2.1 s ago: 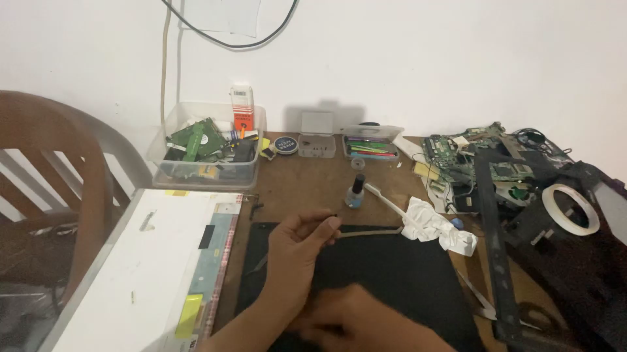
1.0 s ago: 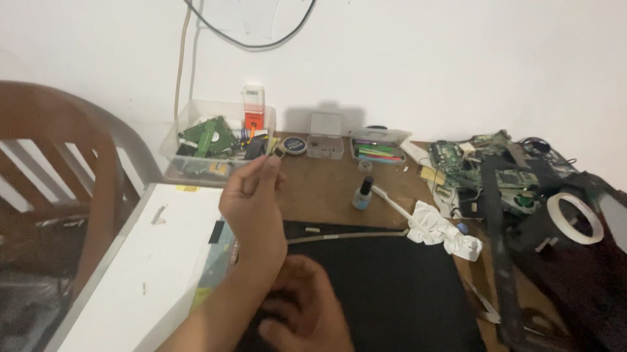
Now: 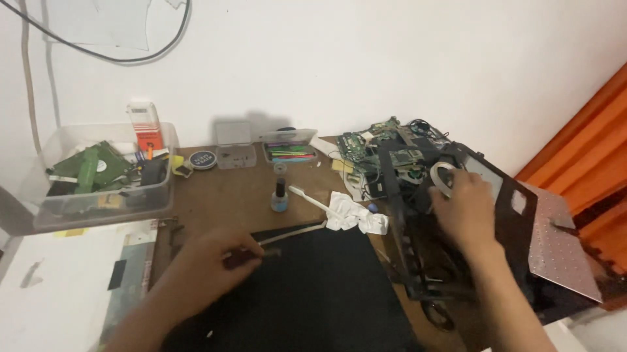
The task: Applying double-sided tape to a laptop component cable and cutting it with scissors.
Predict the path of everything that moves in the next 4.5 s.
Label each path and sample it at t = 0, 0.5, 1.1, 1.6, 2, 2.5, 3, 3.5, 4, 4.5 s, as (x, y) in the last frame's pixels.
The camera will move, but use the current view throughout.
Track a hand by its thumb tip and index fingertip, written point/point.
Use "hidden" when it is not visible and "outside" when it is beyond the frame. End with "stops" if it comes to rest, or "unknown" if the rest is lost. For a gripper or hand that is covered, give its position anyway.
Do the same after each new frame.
white double-sided tape roll: (446, 179) (439, 151) (262, 262) (209, 250) (221, 259) (221, 262) (217, 275) (246, 286) (243, 280) (241, 267)
narrow webcam circuit board: (266, 253) (278, 282) (265, 286) (265, 286) (265, 286) (265, 286) (265, 286) hidden hidden hidden
black laptop screen bezel: (400, 220) (400, 220) (400, 220) (400, 220) (396, 207) (423, 159) (420, 170) (412, 187) stops
left hand: (257, 267)/(256, 257) (269, 287)/(265, 274) (254, 283)/(244, 261) (221, 255)/(214, 237) (232, 268)/(221, 256) (231, 272)/(221, 258) (236, 277)/(221, 255) (244, 289)/(234, 270) (246, 280)/(243, 261) (247, 294)/(232, 256)
right hand: (429, 191)/(447, 172) (447, 174)/(451, 164) (330, 254)/(328, 242) (348, 225)/(363, 173) (392, 230)/(415, 219) (427, 182)/(435, 168) (431, 183)/(431, 173) (310, 267)/(307, 222) (268, 286)/(264, 262) (264, 293)/(262, 275)

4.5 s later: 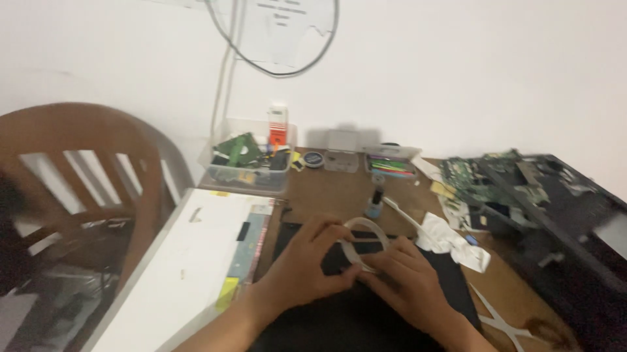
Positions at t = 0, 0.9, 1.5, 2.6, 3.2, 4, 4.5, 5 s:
white double-sided tape roll: (364, 243) (368, 244) (366, 265) (340, 250) (345, 263) (374, 278) stops
narrow webcam circuit board: hidden hidden hidden (356, 275) (368, 252) (384, 222) (398, 215) (402, 213)
left hand: (354, 273)/(348, 238) (353, 266)/(358, 245) (362, 273)/(361, 256) (347, 250)/(343, 237) (352, 267)/(349, 252) (361, 275)/(358, 271) (362, 264)/(360, 253) (374, 291)/(381, 245)
right hand: (363, 279)/(366, 262) (376, 273)/(376, 255) (374, 278)/(370, 259) (367, 290)/(364, 268) (383, 256)/(380, 249) (385, 266)/(388, 236) (387, 259)/(397, 229) (390, 256)/(402, 227)

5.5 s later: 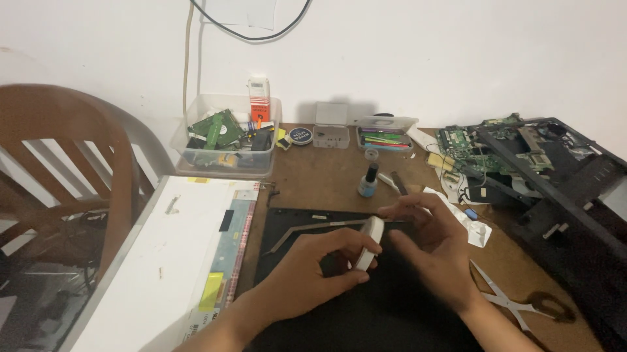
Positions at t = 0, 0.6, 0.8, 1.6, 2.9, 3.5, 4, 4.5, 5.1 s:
white double-sided tape roll: (369, 244) (358, 248) (355, 247) (351, 251) (346, 307) (356, 301) (342, 291) (356, 301) (364, 310)
narrow webcam circuit board: (400, 186) (391, 192) (392, 192) (403, 191) (394, 257) (388, 288) (369, 314) (396, 304) (385, 270)
left hand: (365, 281)/(376, 247) (366, 283)/(364, 226) (365, 280)/(365, 229) (354, 257)/(354, 242) (344, 257)/(347, 250) (353, 257)/(348, 253) (347, 238)/(347, 240) (362, 254)/(359, 259) (365, 261)/(371, 267)
right hand: (393, 236)/(402, 202) (379, 257)/(386, 207) (380, 254)/(388, 208) (400, 241)/(400, 210) (409, 244)/(402, 228) (392, 270)/(392, 257) (373, 310)/(377, 282) (400, 293)/(408, 273) (399, 266)/(403, 250)

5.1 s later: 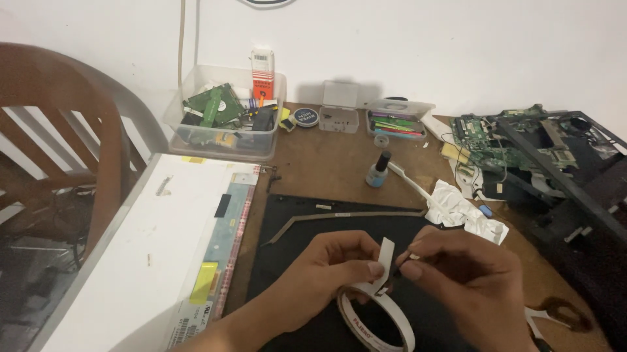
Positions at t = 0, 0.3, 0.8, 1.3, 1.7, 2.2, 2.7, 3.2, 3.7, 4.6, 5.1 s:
white double-sided tape roll: (375, 319) (380, 322) (379, 325) (380, 325) (380, 325) (382, 325) (385, 324) (386, 322) (385, 306) (375, 263) (425, 262)
narrow webcam circuit board: (397, 273) (400, 276) (399, 283) (398, 282) (394, 281) (392, 274) (392, 269) (389, 276) (408, 287) (411, 228) (456, 213)
left hand: (378, 265)/(385, 270) (377, 268)/(378, 273) (372, 270)/(375, 271) (375, 267)/(374, 270) (374, 267)/(375, 271) (375, 264)/(379, 273) (372, 250)/(392, 267) (382, 256)/(381, 271) (360, 244)/(369, 250) (336, 236)/(343, 227) (399, 296)/(387, 285)
right hand: (413, 269)/(419, 252) (415, 270)/(416, 251) (412, 280)/(411, 263) (412, 277)/(409, 262) (410, 278)/(407, 262) (406, 266)/(403, 249) (408, 254)/(404, 239) (402, 269)/(399, 252) (423, 299)/(431, 288) (396, 269)/(416, 208) (469, 226)/(456, 187)

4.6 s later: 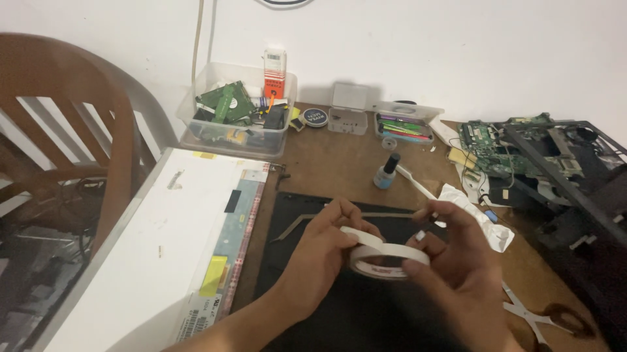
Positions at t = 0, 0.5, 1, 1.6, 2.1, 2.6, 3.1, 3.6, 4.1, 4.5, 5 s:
white double-sided tape roll: (388, 261) (438, 261) (433, 260) (405, 229) (412, 232) (413, 232) (410, 226) (386, 213) (385, 226) (382, 279) (370, 243)
narrow webcam circuit board: (424, 228) (470, 215) (441, 207) (436, 246) (427, 247) (426, 242) (450, 234) (427, 219) (453, 216) (439, 239) (509, 190)
left hand: (350, 234)/(357, 225) (412, 294)/(400, 283) (422, 301)/(426, 277) (405, 263)/(409, 240) (408, 270)/(413, 236) (409, 273)/(414, 235) (407, 267)/(409, 236) (392, 262)/(386, 241) (406, 287)/(393, 268) (380, 257)/(393, 222) (395, 269)/(381, 222)
right hand: (408, 268)/(430, 209) (483, 228)/(470, 189) (464, 209)/(443, 184) (445, 249)/(454, 216) (434, 253)/(437, 218) (437, 248)/(438, 212) (460, 235)/(461, 200) (422, 256)/(422, 199) (422, 253)/(450, 193) (439, 270)/(436, 200) (520, 191)/(513, 175)

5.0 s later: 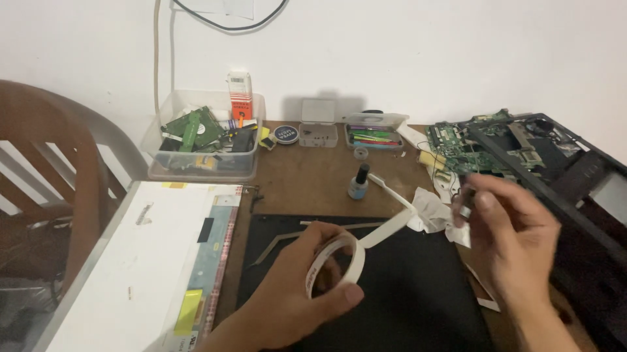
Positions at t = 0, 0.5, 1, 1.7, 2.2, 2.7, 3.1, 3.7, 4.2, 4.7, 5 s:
white double-sided tape roll: (335, 268) (344, 274) stops
narrow webcam circuit board: (465, 200) (400, 261) (390, 268) (389, 272) (391, 270) (393, 253) (395, 246) (393, 245) stops
left hand: (358, 294)/(347, 243) (371, 295)/(344, 237) (375, 297)/(345, 230) (375, 296)/(344, 232) (376, 298)/(347, 232) (376, 294)/(359, 235) (368, 290)/(358, 251) (367, 286)/(355, 244) stops
right hand: (475, 201)/(468, 185) (420, 265)/(428, 252) (407, 286)/(423, 269) (407, 295)/(422, 277) (406, 290)/(424, 270) (408, 262)/(427, 242) (413, 247)/(427, 234) (409, 244)/(419, 230) (405, 242)/(414, 225) stops

